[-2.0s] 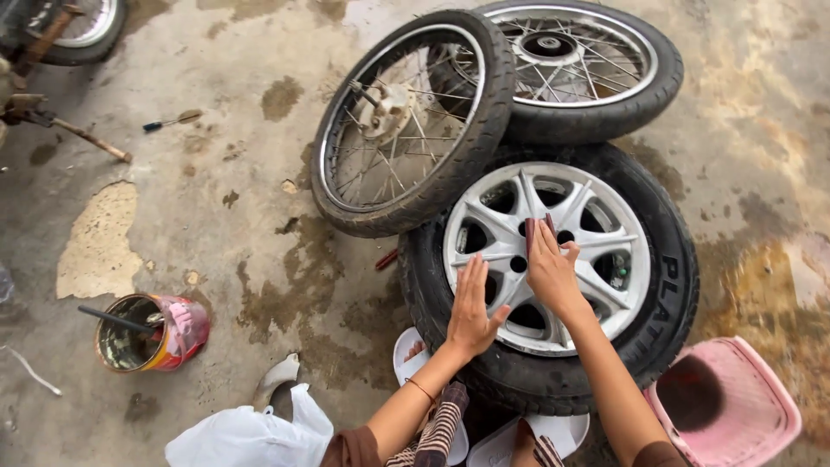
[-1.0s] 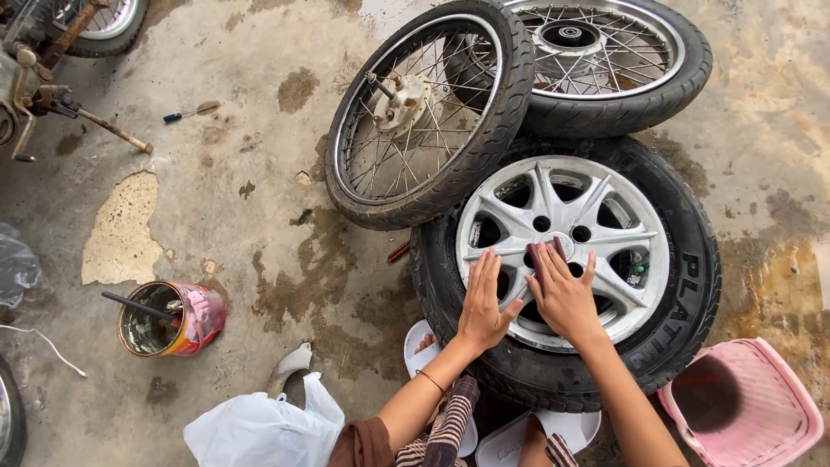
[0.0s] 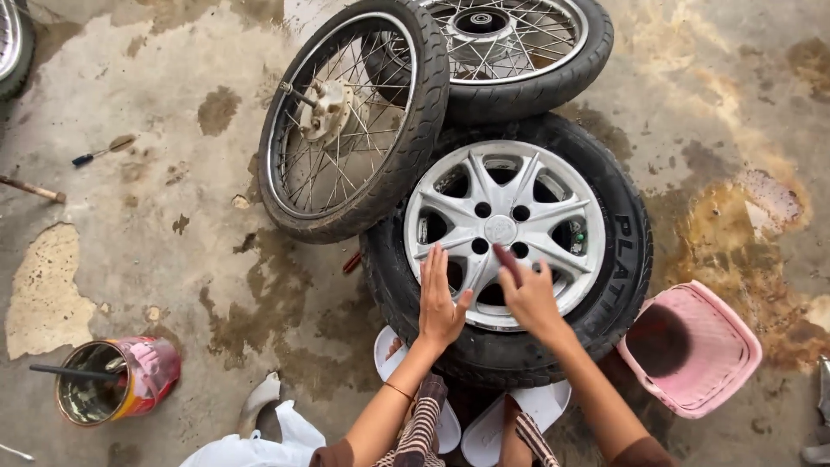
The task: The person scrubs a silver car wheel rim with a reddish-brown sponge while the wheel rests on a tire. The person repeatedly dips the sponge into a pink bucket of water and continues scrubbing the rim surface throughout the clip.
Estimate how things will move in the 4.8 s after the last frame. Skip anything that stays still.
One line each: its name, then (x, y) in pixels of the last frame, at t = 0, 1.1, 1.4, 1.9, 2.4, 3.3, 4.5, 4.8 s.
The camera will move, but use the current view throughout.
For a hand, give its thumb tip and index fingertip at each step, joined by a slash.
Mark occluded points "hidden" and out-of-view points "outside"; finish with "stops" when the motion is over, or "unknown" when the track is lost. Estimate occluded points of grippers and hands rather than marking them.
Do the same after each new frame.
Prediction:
reddish-brown sponge: (507, 263) (456, 245) (451, 249) (450, 250) (444, 252) (427, 208) (434, 198) (482, 192)
left hand: (473, 290)/(446, 251) (437, 279)/(419, 248) (432, 277)/(416, 248) (432, 277)/(417, 248) (430, 291)/(411, 254) (433, 284)/(413, 249) (436, 280)/(418, 249) (439, 281)/(420, 250)
right hand: (496, 277)/(503, 271) (438, 269)/(443, 239) (439, 275)/(441, 245) (438, 278)/(441, 243) (436, 270)/(433, 241) (415, 234)/(414, 202) (427, 208)/(418, 187) (483, 204)/(475, 182)

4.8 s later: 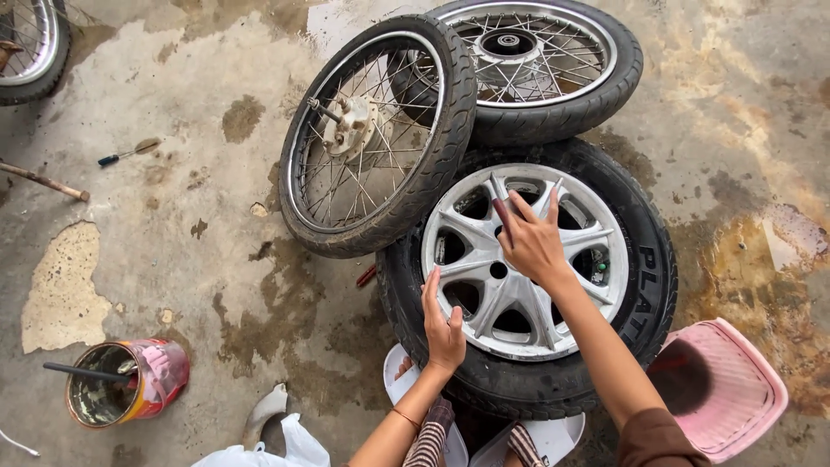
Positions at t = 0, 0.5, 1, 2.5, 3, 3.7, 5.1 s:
reddish-brown sponge: (503, 215) (484, 195) (490, 186) (490, 216) (510, 197) (532, 275) (727, 363)
right hand: (504, 227)/(497, 205) (466, 213)/(482, 183) (461, 205)/(486, 173) (477, 230)/(489, 200) (499, 205)/(504, 189) (524, 286)/(525, 269) (715, 360)/(702, 382)

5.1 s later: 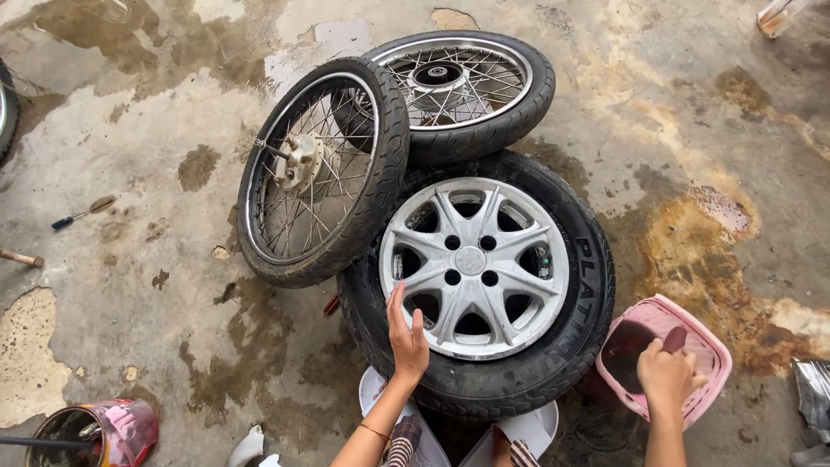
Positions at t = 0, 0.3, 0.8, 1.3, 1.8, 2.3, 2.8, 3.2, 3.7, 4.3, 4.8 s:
reddish-brown sponge: (673, 341) (623, 320) (486, 326) (459, 326) (461, 324) (477, 317) (452, 347) (454, 322) (451, 322) (466, 290) (460, 302)
left hand: (415, 311)/(403, 285) (416, 309)/(403, 284) (420, 314)/(413, 291) (422, 314)/(418, 296) (417, 313)/(419, 301) (412, 314)/(412, 299) (417, 314)/(386, 291) (416, 314)/(383, 290) (416, 312)/(382, 288) (420, 312)/(388, 286) (421, 313)/(393, 284)
right hand: (661, 340)/(656, 363) (606, 322)/(625, 319) (475, 340)/(479, 318) (445, 346)/(450, 313) (452, 338)/(454, 307) (471, 333)/(475, 298) (428, 372)/(447, 330) (432, 341)/(454, 300) (427, 336)/(450, 306) (440, 301)/(467, 274) (438, 315)/(463, 282)

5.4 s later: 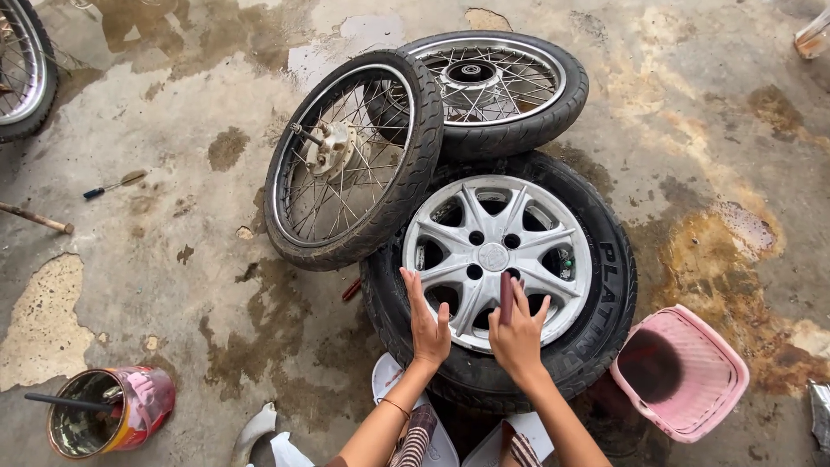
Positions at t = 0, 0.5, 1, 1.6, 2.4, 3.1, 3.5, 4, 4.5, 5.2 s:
reddish-brown sponge: (506, 296) (473, 325) (467, 348) (466, 339) (471, 324) (483, 287) (473, 312) (467, 347) (496, 291) (469, 332)
right hand: (496, 312)/(502, 285) (462, 343)/(471, 306) (465, 368)/(461, 329) (467, 352)/(457, 332) (462, 342)/(467, 305) (467, 298)/(485, 268) (457, 326)/(473, 292) (462, 365)/(459, 328) (485, 308)/(492, 279) (459, 348)/(466, 314)

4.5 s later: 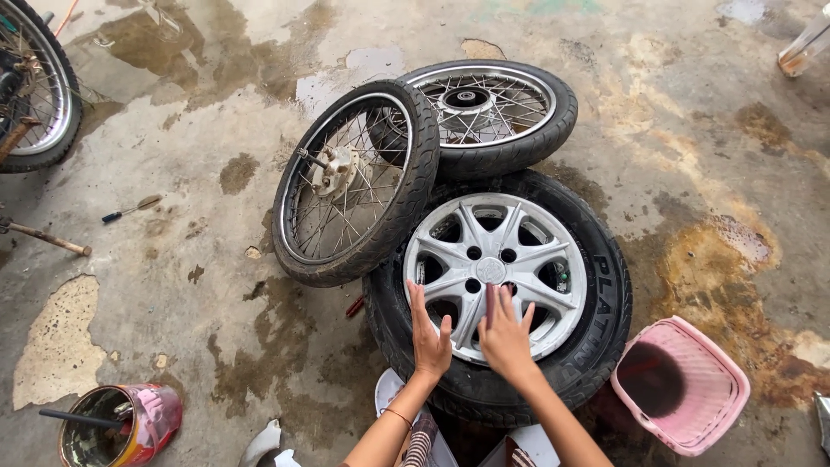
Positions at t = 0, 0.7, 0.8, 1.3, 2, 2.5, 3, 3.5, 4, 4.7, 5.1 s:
reddish-brown sponge: (493, 304) (468, 344) (466, 351) (465, 351) (493, 344) (501, 329) (503, 335) (507, 352) (508, 316) (532, 344) (497, 297)
right hand: (483, 320)/(489, 291) (458, 360)/(465, 326) (456, 367)/(462, 330) (465, 367)/(459, 352) (490, 366)/(488, 326) (475, 351)/(498, 307) (498, 348)/(494, 315) (484, 371)/(503, 329) (492, 324)/(504, 299) (524, 348)/(520, 339) (482, 306)/(485, 282)

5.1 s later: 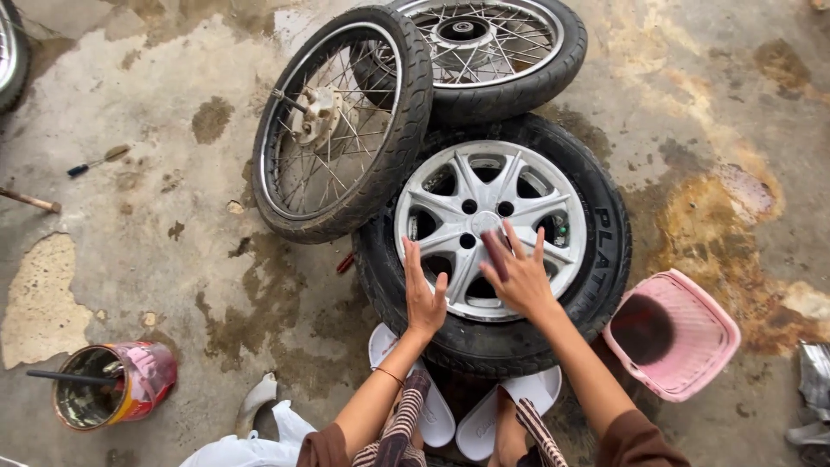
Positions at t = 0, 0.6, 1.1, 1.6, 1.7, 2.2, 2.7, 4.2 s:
reddish-brown sponge: (495, 253) (481, 255) (480, 255) (467, 266) (461, 284) (448, 267) (440, 241) (468, 209)
left hand: (444, 273)/(417, 242) (443, 271)/(415, 241) (441, 271)/(413, 243) (438, 271)/(404, 243) (437, 272)/(401, 245) (438, 274)/(400, 245) (440, 278)/(405, 246) (442, 280)/(408, 245)
right hand: (479, 263)/(483, 237) (462, 266)/(474, 237) (477, 267)/(468, 242) (466, 281)/(456, 258) (464, 297)/(452, 274) (443, 297)/(447, 281) (443, 259)/(426, 239) (455, 218)/(459, 195)

